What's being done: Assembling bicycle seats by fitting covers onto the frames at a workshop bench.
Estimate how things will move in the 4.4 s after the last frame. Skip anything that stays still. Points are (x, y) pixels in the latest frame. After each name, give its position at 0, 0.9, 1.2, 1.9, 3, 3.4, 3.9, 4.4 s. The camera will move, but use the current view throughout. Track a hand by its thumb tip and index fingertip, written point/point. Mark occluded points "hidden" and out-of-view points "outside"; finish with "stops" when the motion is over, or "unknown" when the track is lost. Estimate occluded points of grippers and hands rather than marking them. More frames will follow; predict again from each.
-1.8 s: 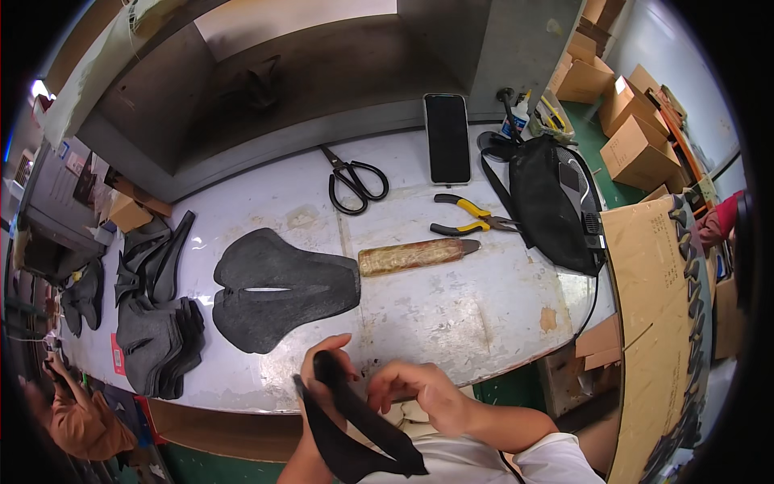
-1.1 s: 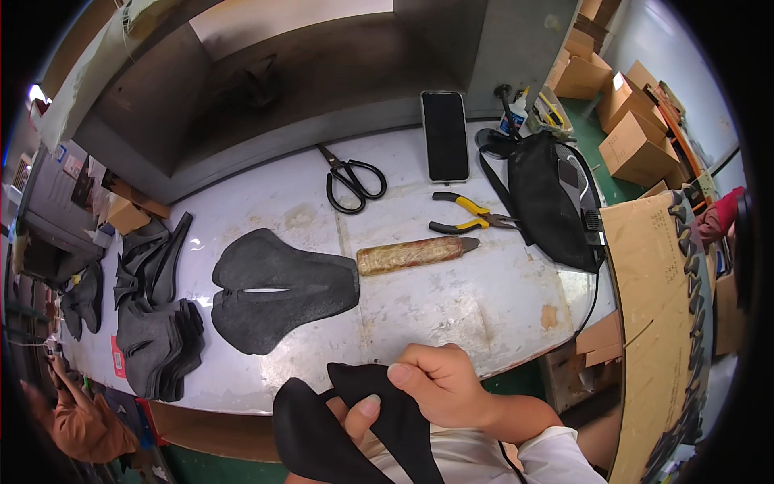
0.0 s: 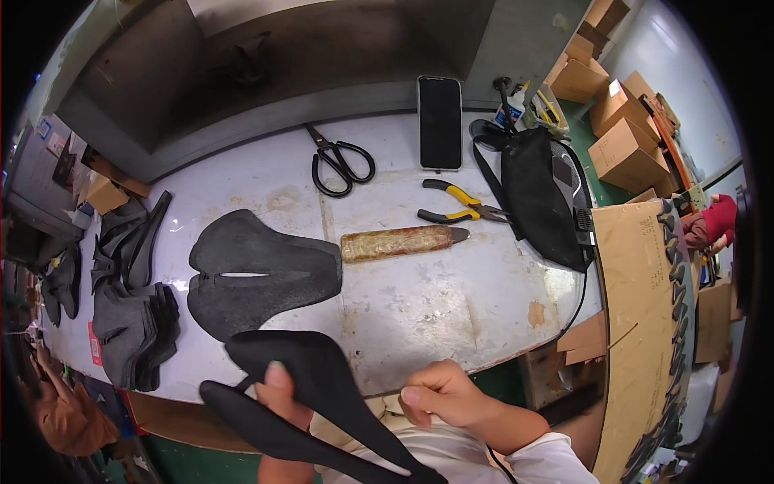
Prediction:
black bicycle saddle: (310, 405) (351, 374) (298, 347) (290, 354) (380, 412) (399, 425) (339, 311) (336, 29)
left hand: (272, 365)/(295, 345) (367, 435)/(391, 394) (351, 394)/(344, 356) (308, 390)/(302, 356) (373, 385)/(363, 376) (368, 375)/(375, 373) (271, 294)/(259, 270) (258, 89)/(239, 74)
right hand: (403, 392)/(422, 419) (405, 392)/(409, 405) (416, 366)/(410, 356) (400, 407)/(406, 357) (379, 380)/(384, 347) (385, 375)/(401, 389) (488, 338)/(460, 338) (476, 343)/(463, 344)

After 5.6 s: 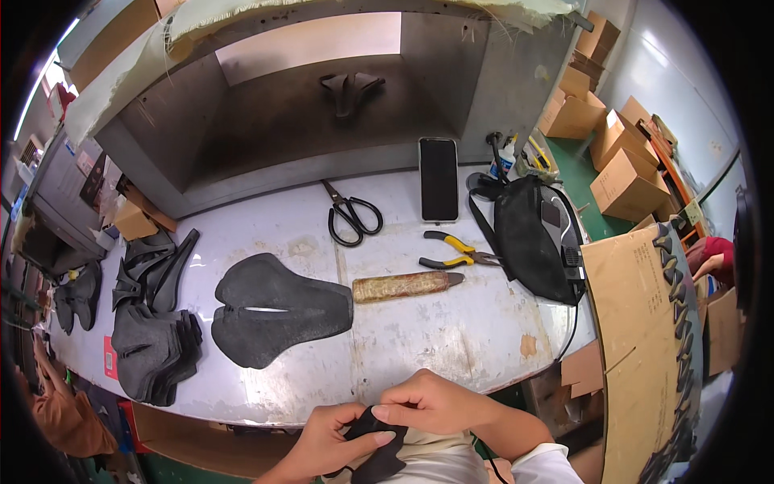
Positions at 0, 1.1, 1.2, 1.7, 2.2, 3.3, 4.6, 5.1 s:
black bicycle saddle: (377, 445) (394, 441) (392, 450) (380, 450) (371, 443) (384, 440) (342, 397) (349, 394)
left hand: (383, 437)/(380, 428) (357, 412)/(360, 397) (358, 411)/(362, 396) (357, 407)/(357, 396) (343, 396)/(342, 385) (367, 407)/(365, 421) (368, 412)/(340, 392) (379, 427)/(374, 401)
right hand: (379, 417)/(403, 422) (375, 407)/(387, 413) (377, 406)/(389, 415) (381, 440)/(389, 445) (391, 461)/(411, 460) (392, 425)/(383, 416) (379, 425)/(358, 388) (386, 411)/(360, 380)

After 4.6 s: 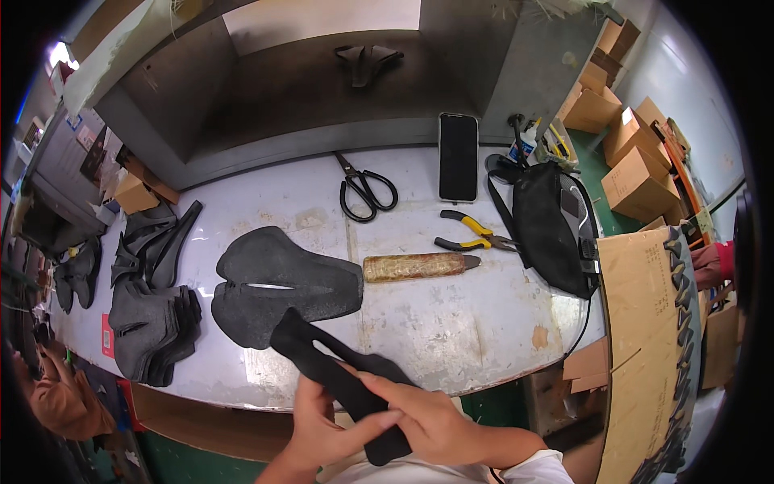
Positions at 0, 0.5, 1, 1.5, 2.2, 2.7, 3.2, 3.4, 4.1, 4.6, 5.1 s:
black bicycle saddle: (348, 381) (357, 378) (335, 370) (345, 412) (342, 441) (349, 437) (350, 418) (339, 408) (399, 410) (420, 384) (425, 382)
left hand: (380, 402)/(349, 378) (389, 417)/(383, 388) (387, 417)/(385, 421) (370, 427)/(366, 399) (378, 433)/(377, 420) (370, 410)/(378, 402) (360, 390)/(371, 390) (358, 385)/(378, 392) (324, 401)/(340, 387) (376, 392)/(368, 388) (390, 400)/(378, 407)
right hand: (389, 414)/(369, 375) (398, 401)/(373, 366) (400, 384)/(384, 366) (395, 407)/(400, 369) (385, 390)/(392, 414) (398, 382)/(402, 401) (400, 386)/(399, 404) (402, 384)/(399, 404) (456, 389)/(447, 398) (387, 427)/(392, 373) (398, 420)/(409, 378)

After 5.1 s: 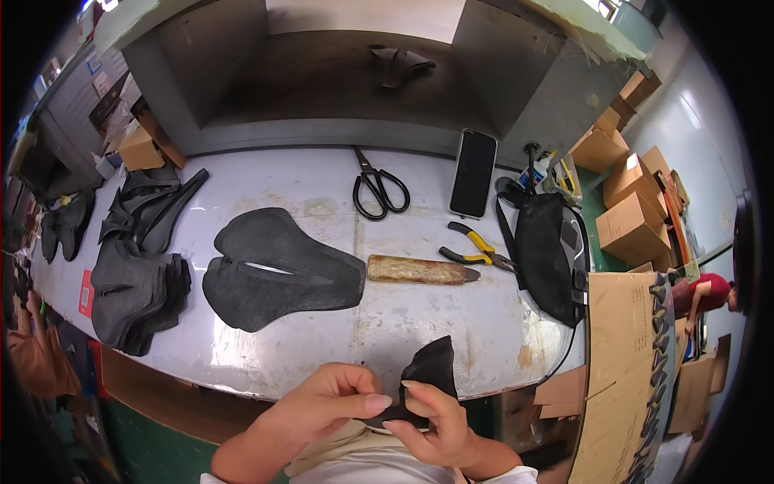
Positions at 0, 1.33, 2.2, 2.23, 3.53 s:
black bicycle saddle: (421, 385) (391, 428) (398, 405) (397, 405) (380, 380)
left hand: (386, 399)/(372, 405) (373, 391)/(372, 407) (371, 379)/(372, 402) (370, 380)/(370, 399) (395, 427)/(388, 414)
right hand: (387, 420)/(407, 379) (394, 421)/(393, 359) (408, 398)/(420, 328) (406, 397)/(411, 330) (388, 379)/(399, 317)

